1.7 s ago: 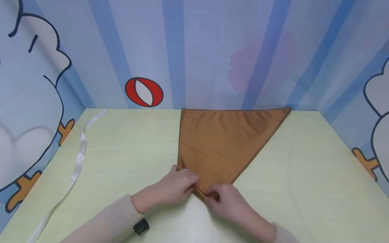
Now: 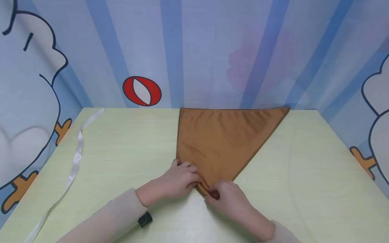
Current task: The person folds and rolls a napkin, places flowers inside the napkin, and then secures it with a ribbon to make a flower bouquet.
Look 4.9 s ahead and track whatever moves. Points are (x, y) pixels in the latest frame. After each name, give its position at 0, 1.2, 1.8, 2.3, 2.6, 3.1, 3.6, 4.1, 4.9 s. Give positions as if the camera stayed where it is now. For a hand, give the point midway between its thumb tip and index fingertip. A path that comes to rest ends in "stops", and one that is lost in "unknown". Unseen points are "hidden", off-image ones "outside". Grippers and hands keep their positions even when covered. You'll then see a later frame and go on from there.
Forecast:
left hand: (197, 178) (197, 175) (199, 173) (199, 172) (197, 173) (199, 172) (200, 167) (201, 164) (202, 163)
right hand: (206, 190) (209, 187) (211, 186) (211, 184) (212, 183) (212, 185) (213, 183) (215, 180) (217, 179)

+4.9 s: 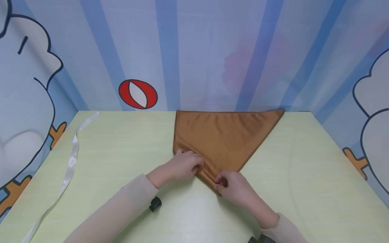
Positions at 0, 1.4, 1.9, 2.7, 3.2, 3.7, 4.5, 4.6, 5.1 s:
right hand: (213, 180) (215, 181) (215, 180) (216, 178) (218, 175) (220, 173) (217, 174) stops

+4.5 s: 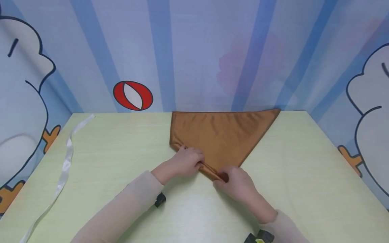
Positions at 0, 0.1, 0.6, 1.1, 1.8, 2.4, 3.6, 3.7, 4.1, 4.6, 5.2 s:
left hand: (201, 163) (201, 163) (200, 161) (199, 160) (202, 159) (201, 157) stops
right hand: (214, 175) (213, 174) (214, 175) (215, 175) (217, 172) (219, 170) stops

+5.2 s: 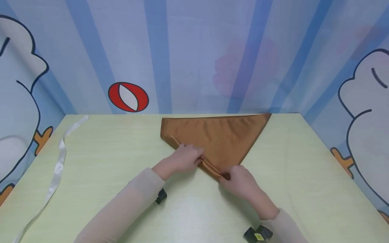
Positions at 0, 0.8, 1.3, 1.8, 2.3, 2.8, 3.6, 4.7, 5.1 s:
brown satin napkin: (211, 141) (212, 141) (212, 141) (211, 142) (209, 144) (208, 146) stops
left hand: (200, 158) (199, 158) (200, 159) (199, 161) (198, 162) (196, 165) (195, 163) (193, 165) (193, 167)

